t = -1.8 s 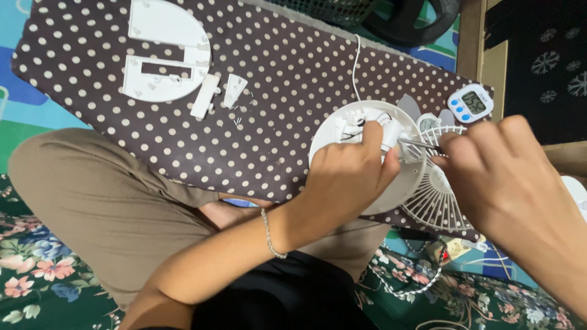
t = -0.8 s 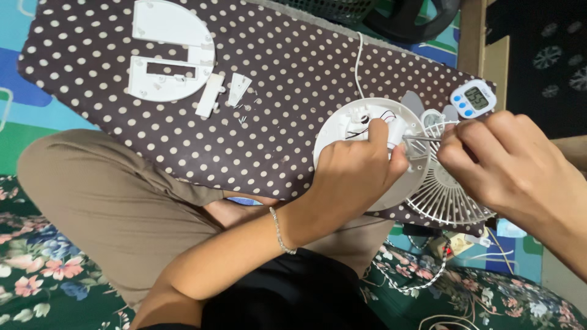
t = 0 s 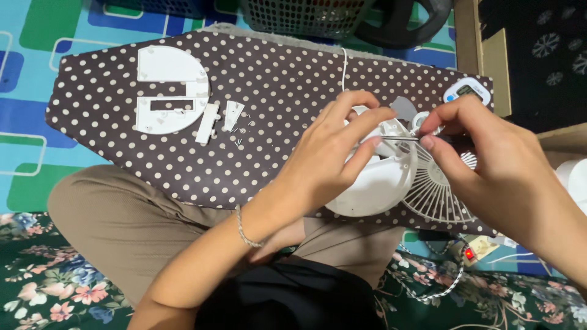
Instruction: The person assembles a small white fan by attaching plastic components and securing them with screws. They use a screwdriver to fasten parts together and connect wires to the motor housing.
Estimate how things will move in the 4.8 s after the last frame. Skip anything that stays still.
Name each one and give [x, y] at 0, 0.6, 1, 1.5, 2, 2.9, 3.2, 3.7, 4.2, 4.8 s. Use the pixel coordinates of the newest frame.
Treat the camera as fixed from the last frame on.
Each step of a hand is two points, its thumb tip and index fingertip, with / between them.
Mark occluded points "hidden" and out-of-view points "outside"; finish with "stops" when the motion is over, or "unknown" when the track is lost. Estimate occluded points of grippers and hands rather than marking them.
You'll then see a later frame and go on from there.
black-handled screwdriver: [424, 139] [433, 133] [433, 128] [418, 129] [416, 132] [417, 132] [416, 131] [413, 133] [409, 136] [414, 133]
round white fan base: [367, 163] [379, 161] [386, 157] [378, 156] [374, 156] [378, 155] [375, 151] [378, 155] [383, 156] [380, 152]
white fan neck with cylindrical hinge: [372, 136] [376, 129] [378, 125] [368, 127] [364, 127] [367, 128] [366, 126] [369, 129] stops
round white fan grille: [442, 172] [453, 168] [464, 164] [455, 153] [450, 153] [453, 152] [457, 148] [459, 151] [462, 153] [466, 146]
left hand: [377, 143]/[387, 113] [395, 145]/[391, 138] [383, 143]/[381, 107] [365, 142]/[361, 118] [363, 140]/[357, 116] [367, 143]/[361, 118] [364, 139]/[359, 116] [367, 141]/[360, 118] [370, 145]/[364, 121] [369, 143]/[364, 121]
right hand: [427, 142]/[436, 122] [449, 121]/[444, 124] [444, 123]/[445, 134] [443, 131]/[440, 139] [442, 151]/[436, 133] [427, 142]/[434, 128] [442, 150]/[432, 122] [432, 149]/[426, 132] [441, 148]/[433, 129] [425, 145]/[425, 131]

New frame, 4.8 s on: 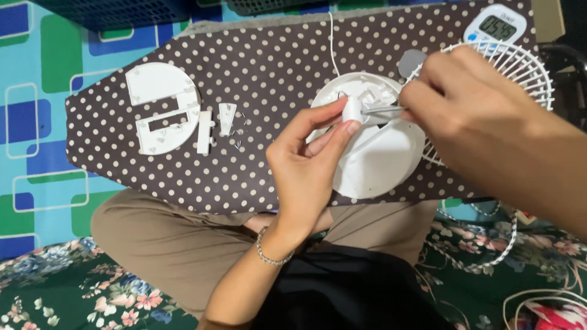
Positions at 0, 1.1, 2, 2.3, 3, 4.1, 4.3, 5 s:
black-handled screwdriver: [398, 108] [394, 109] [396, 110] [407, 115] [420, 118] [427, 119] stops
white fan neck with cylindrical hinge: [353, 110] [356, 113] [354, 110] [356, 113] [357, 114] [360, 117] stops
round white fan grille: [482, 104] [480, 105] [481, 99] [478, 104] [478, 105] [474, 107] [473, 109] [469, 109]
right hand: [415, 119]/[410, 103] [407, 120]/[414, 108] [441, 135]/[416, 99] [415, 135]/[417, 112] [436, 121]/[431, 137] [436, 115]/[440, 139] [435, 113]/[442, 141] [437, 115]/[449, 140]

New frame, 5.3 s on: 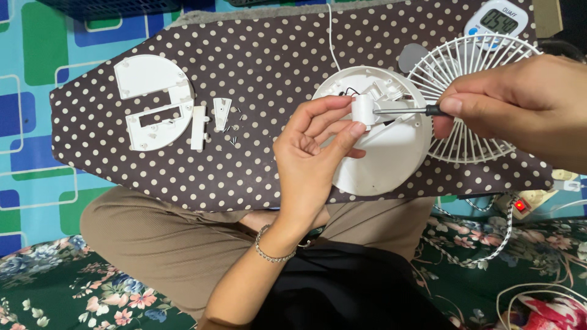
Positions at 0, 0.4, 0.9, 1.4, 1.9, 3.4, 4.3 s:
black-handled screwdriver: [431, 110] [431, 110] [417, 112] [440, 105] [422, 107] [388, 110] [396, 110]
round white fan base: [372, 131] [373, 131] [371, 130] [372, 133] [361, 135] [358, 126] [346, 130]
white fan neck with cylindrical hinge: [363, 110] [366, 111] [363, 109] [374, 111] [363, 112] [352, 100] [357, 98]
round white fan grille: [476, 98] [479, 103] [480, 104] [461, 114] [453, 114] [474, 117] [463, 137]
left hand: [358, 127]/[349, 102] [362, 129]/[351, 109] [361, 128]/[350, 107] [372, 130]/[363, 111] [363, 127]/[355, 109] [363, 117]/[347, 96] [364, 110]/[365, 97]
right hand: [445, 106]/[458, 132] [442, 115]/[447, 125] [453, 128]/[434, 104] [444, 118]/[447, 101] [431, 113]/[433, 102] [425, 114]/[414, 99] [403, 119]/[389, 99]

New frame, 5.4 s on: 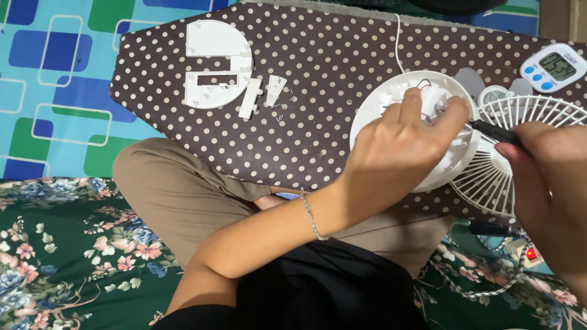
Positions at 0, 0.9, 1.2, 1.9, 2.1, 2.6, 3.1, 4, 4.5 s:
black-handled screwdriver: [491, 131] [487, 138] [497, 141] [481, 146] [482, 145] [561, 133] [463, 122] hidden hidden
round white fan base: [415, 131] [414, 134] [414, 137] [416, 139] [417, 137] [419, 138] [412, 145] [398, 140] [409, 143]
white fan neck with cylindrical hinge: [431, 102] [428, 107] [429, 113] [421, 109] [421, 108] [428, 108] [429, 118] [434, 112] [426, 113]
left hand: [429, 114]/[444, 99] [427, 115]/[439, 104] [428, 121]/[434, 115] [414, 129]/[442, 104] [417, 131]/[439, 107] [426, 134]/[435, 87] [420, 139]/[432, 95] [419, 135]/[421, 96] [419, 133]/[422, 97]
right hand: [502, 154]/[519, 146] [503, 160]/[512, 156] [518, 163]/[527, 144] [509, 169]/[500, 140] [515, 169]/[505, 147] outside/[578, 136] [425, 141]/[442, 103] [455, 134]/[478, 102] [447, 130]/[473, 91]

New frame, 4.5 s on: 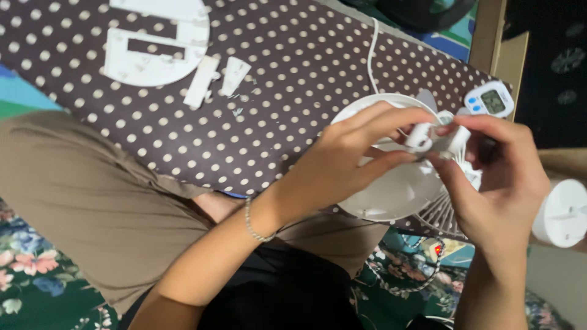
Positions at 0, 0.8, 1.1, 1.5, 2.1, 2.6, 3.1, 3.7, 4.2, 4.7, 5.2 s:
black-handled screwdriver: hidden [512, 149] [503, 151] [494, 156] hidden hidden hidden [536, 174] [516, 175] [518, 179] [547, 202]
round white fan base: [389, 159] [396, 169] [396, 164] [398, 162] [358, 149] [358, 149] [378, 161] [406, 167] [410, 166] [407, 166] [404, 174]
white fan neck with cylindrical hinge: [420, 137] [475, 149] [466, 148] [453, 144] [452, 135] [471, 144] [452, 147] [458, 146] [465, 151] [461, 151] [480, 159]
left hand: [413, 158]/[426, 122] [410, 160]/[432, 117] [414, 159]/[438, 118] [434, 167]/[452, 138] [426, 173]/[430, 129] [441, 165]/[450, 125] [444, 177]/[453, 131] [444, 170]/[462, 128] [452, 172]/[471, 131] [445, 176]/[465, 133] [465, 187]/[486, 142]
right hand: [432, 154]/[466, 120] [455, 166]/[494, 129] [454, 162]/[495, 136] [443, 160]/[482, 141] [446, 145]/[477, 136] [467, 159]/[494, 145] [566, 203]/[549, 183] outside/[554, 173] [584, 191]/[536, 181] outside/[538, 184] outside/[570, 190]

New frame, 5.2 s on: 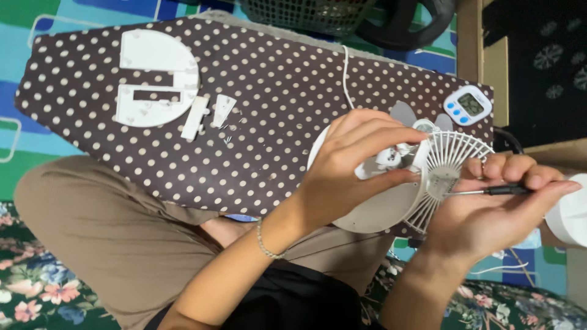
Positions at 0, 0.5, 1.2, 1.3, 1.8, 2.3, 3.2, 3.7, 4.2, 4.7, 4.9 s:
black-handled screwdriver: [500, 190] [458, 170] [459, 172] [460, 172] [455, 173] [454, 185] [449, 171] stops
round white fan base: [371, 178] [344, 172] [339, 172] [338, 172] [344, 170] [372, 187] [409, 175] [394, 177] [389, 178] [368, 177] [368, 177]
white fan neck with cylindrical hinge: [421, 154] [432, 155] [434, 157] [433, 157] [429, 157] [425, 162] [420, 154] [413, 149] [415, 152] stops
left hand: [415, 181]/[421, 138] [409, 171]/[413, 145] [411, 159]/[408, 152] [409, 157]/[408, 150] [405, 155]/[399, 153] [408, 164]/[405, 158] [408, 153]/[414, 143] [398, 178]/[402, 135] [394, 175]/[400, 143] [392, 170]/[400, 158] [392, 174]/[399, 158]
right hand: [567, 172]/[518, 177] [421, 167]/[436, 145] [423, 171]/[443, 145] [424, 172]/[444, 148] [414, 171]/[435, 149] [414, 181]/[431, 156] [422, 171]/[440, 143] [411, 166]/[426, 142] [409, 168]/[425, 142] stops

